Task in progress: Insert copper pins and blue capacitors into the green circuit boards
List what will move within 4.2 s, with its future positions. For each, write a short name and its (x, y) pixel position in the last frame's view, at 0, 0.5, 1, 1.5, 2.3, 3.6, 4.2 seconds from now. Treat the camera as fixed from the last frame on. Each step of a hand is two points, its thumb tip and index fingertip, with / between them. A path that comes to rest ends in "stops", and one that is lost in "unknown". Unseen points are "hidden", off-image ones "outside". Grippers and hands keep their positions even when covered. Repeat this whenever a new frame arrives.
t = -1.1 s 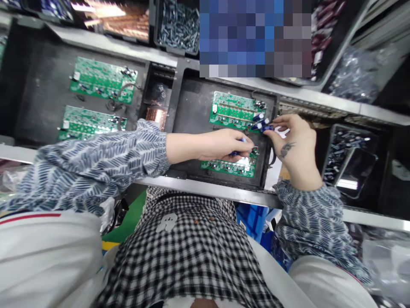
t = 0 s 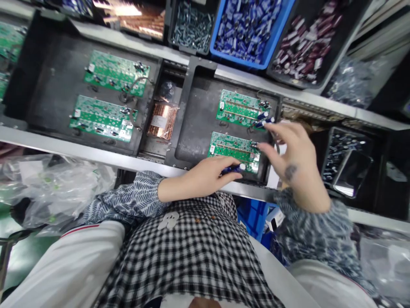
handful of blue capacitors: (231, 169) (231, 187) (234, 184) (231, 190) (227, 181) (273, 145) (293, 168)
blue capacitor: hidden hidden hidden (260, 169) (252, 167) (268, 172) (268, 172)
left hand: (244, 176)/(241, 169) (241, 181)/(251, 178) (242, 178)/(241, 177) (238, 187)/(240, 182) (230, 184)/(239, 169) (284, 139)/(285, 145) (300, 164)/(300, 170)
right hand: (257, 144)/(258, 130) (258, 160)/(254, 158) (254, 160)/(250, 157) (257, 172)/(258, 168) (251, 171)/(250, 169) (277, 167)/(279, 164) (287, 169)/(306, 161)

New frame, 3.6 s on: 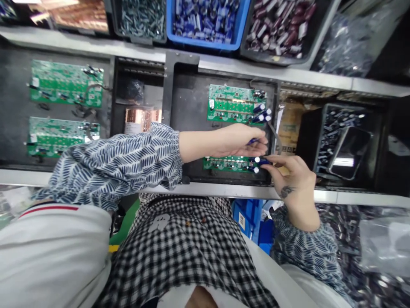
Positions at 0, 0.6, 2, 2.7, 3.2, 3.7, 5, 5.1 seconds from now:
handful of blue capacitors: (254, 141) (276, 165) hidden hidden hidden hidden hidden hidden
handful of maroon capacitors: hidden hidden hidden (210, 162) (186, 165) (190, 153) (210, 179) (210, 181)
maroon capacitor: hidden hidden hidden (225, 164) (222, 113) (218, 113) (207, 115) (207, 115)
left hand: (265, 133)/(266, 141) (283, 160)/(283, 168) unknown
right hand: (262, 163)/(264, 159) (270, 166)/(287, 159) (260, 173)/(263, 173) (215, 172)/(217, 151) (218, 120)/(213, 118) (214, 114)/(213, 113) (227, 115)/(226, 115) (226, 114)/(226, 115)

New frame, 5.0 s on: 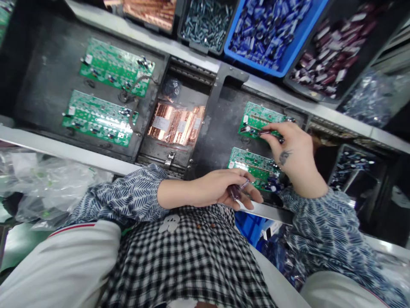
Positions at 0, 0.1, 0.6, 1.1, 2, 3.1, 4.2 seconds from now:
black tray with two green circuit boards: (250, 139) (250, 139) (250, 139) (250, 139) (250, 139) (365, 184) hidden
black tray with two green circuit boards: (83, 86) (83, 86) (83, 86) (83, 86) (131, 101) (250, 144) (232, 137)
handful of maroon capacitors: (238, 191) (239, 193) (245, 182) hidden hidden hidden hidden
maroon capacitor: (247, 129) (247, 129) (247, 129) (247, 129) (247, 129) (364, 174) hidden
left hand: (249, 180)/(251, 183) (253, 179)/(250, 186) (263, 177)/(249, 179) (196, 184)/(198, 169) (177, 177)/(183, 162) (223, 194)/(227, 178) (244, 174)/(264, 145)
right hand: (261, 133)/(259, 132) (259, 131)/(257, 132) (252, 135)/(256, 131) (270, 144)/(270, 142) (269, 136)/(265, 137) (305, 188)/(312, 173) (262, 176)/(256, 162)

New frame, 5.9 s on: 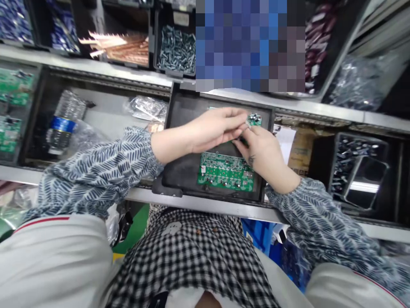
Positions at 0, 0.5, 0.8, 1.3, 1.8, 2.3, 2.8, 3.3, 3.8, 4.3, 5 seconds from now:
left hand: (246, 118)/(249, 119) (248, 150)/(252, 146) (244, 157)/(256, 155) (249, 153)/(249, 153) (248, 147)/(247, 147) (250, 152)/(245, 144) unknown
right hand: (235, 140)/(235, 137) (270, 129)/(267, 133) (265, 121)/(263, 126) (264, 121)/(265, 125) (259, 120)/(265, 125) (254, 157)/(251, 157) (257, 170)/(256, 173) (257, 168)/(255, 170) (255, 161)/(258, 151) (267, 122)/(265, 122) (264, 123)/(271, 105)

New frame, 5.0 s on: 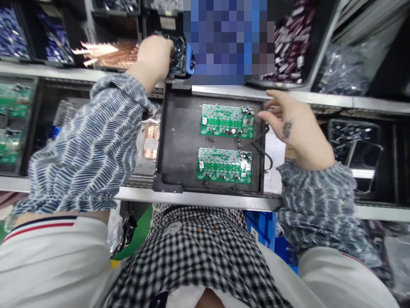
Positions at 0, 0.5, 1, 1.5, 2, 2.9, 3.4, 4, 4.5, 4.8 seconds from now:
bunch of copper pin strips: hidden hidden hidden (118, 32) (158, 66) (232, 130) (224, 96) (201, 91) (197, 93) (218, 102)
copper pin strip: hidden hidden hidden hidden hidden hidden (222, 102) (220, 116) stops
left hand: (178, 64)/(177, 59) (186, 52)/(188, 54) (162, 66)/(160, 56) (120, 47)/(119, 39) unknown
right hand: (256, 114)/(261, 96) (250, 124)/(251, 103) (271, 138)/(271, 134) (259, 162)/(258, 162) (255, 158)/(250, 158) (253, 159)/(255, 151) (221, 122)/(216, 118) (225, 120)/(219, 120) (225, 120)/(220, 122) (223, 118)/(215, 120)

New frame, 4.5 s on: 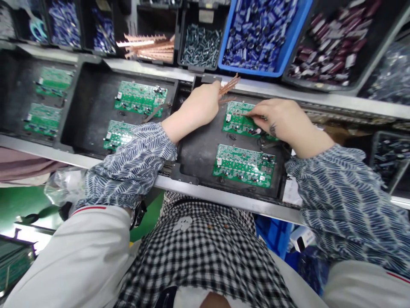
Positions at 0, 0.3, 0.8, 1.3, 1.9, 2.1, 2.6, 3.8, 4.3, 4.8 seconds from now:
bunch of copper pin strips: (227, 87) (249, 98) (235, 95) (272, 122) (235, 131) (243, 142) hidden hidden hidden hidden
copper pin strip: hidden hidden hidden (255, 142) (238, 160) (238, 162) (243, 162) (244, 162) (244, 162) hidden
handful of blue capacitors: hidden hidden hidden hidden hidden hidden hidden hidden (260, 61) (273, 159)
left hand: (219, 100)/(221, 101) (241, 105)/(238, 113) (225, 100)/(227, 110) (244, 135)/(251, 132) (226, 137)/(227, 144) (226, 141)/(230, 145) (187, 31)/outside (274, 13)/(278, 7) (290, 31)/(289, 33) (288, 143)/(292, 150)
right hand: (251, 119)/(245, 120) (252, 115)/(242, 117) (261, 129)/(252, 132) (253, 151)/(245, 148) (245, 162)/(240, 160) (248, 171)/(238, 167) (251, 176)/(241, 175) (274, 94)/(287, 89) (299, 148)/(320, 121) (315, 131)/(312, 128)

